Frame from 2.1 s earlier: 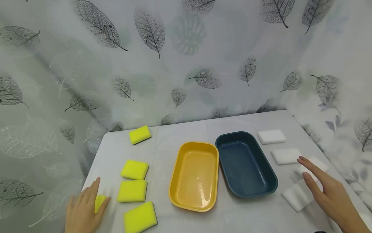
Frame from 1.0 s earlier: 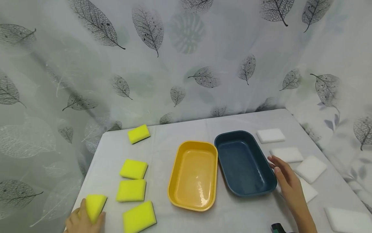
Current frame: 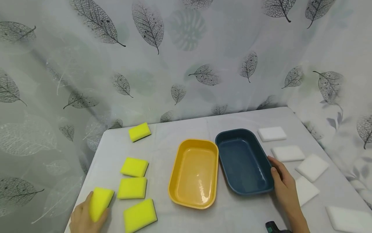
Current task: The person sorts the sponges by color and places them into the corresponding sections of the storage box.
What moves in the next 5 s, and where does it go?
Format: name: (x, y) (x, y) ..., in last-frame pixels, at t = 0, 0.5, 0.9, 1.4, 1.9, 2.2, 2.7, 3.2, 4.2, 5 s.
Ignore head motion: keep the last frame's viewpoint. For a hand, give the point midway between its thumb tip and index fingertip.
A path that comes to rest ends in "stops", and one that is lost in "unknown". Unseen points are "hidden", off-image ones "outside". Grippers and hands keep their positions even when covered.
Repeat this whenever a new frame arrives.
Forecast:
yellow sponge: (101, 203) (113, 197) (125, 192) (140, 188) (155, 182) (163, 179) (176, 172) (191, 166) (220, 160) (231, 160)
dark blue plastic tray: (245, 162) (245, 162) (245, 162) (245, 162) (242, 161) (239, 160) (235, 157) stops
left hand: (99, 203) (112, 196) (125, 191) (141, 186) (157, 180) (164, 178) (176, 170) (193, 166) (222, 159) (232, 160)
right hand: (273, 161) (273, 162) (273, 162) (273, 162) (270, 161) (266, 161) (263, 157) (262, 159) stops

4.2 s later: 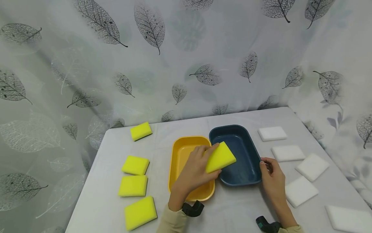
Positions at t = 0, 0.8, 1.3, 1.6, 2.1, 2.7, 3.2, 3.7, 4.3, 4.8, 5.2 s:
yellow sponge: (220, 158) (231, 159) (236, 159) (239, 159) (241, 163) (242, 170) (242, 174) (241, 173) stops
left hand: (221, 157) (231, 159) (239, 163) (242, 162) (241, 164) (243, 173) (242, 175) (241, 174) (242, 171) (240, 172) (232, 174)

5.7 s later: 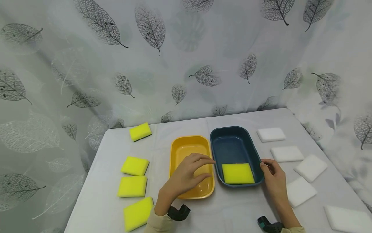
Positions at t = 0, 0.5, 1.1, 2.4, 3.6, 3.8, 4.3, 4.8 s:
left hand: (214, 170) (196, 162) (174, 153) (139, 153) (133, 159) (132, 159) stops

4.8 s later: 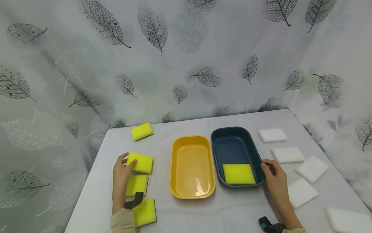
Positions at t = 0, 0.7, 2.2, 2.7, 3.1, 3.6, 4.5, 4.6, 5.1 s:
yellow sponge: (139, 163) (144, 160) (156, 154) (165, 149) (175, 146) (189, 145) (210, 144) (212, 144) (226, 143)
left hand: (132, 157) (136, 156) (151, 148) (159, 143) (169, 141) (184, 141) (204, 143) (206, 143) (218, 144)

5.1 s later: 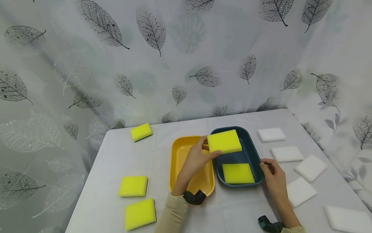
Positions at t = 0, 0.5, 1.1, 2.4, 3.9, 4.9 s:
yellow sponge: (224, 142) (232, 145) (232, 148) (231, 154) stops
left hand: (216, 144) (224, 146) (226, 148) (229, 151) (227, 151) (221, 164)

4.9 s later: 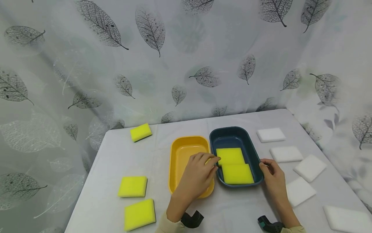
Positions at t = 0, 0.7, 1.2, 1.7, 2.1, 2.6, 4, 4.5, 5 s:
yellow sponge: (133, 186) (133, 186) (133, 186) (133, 186) (133, 186) (135, 186) (137, 183) (139, 179) (143, 173)
left hand: (220, 164) (195, 173) (169, 177) (153, 180) (149, 182) (147, 183) (148, 180) (150, 176) (152, 173)

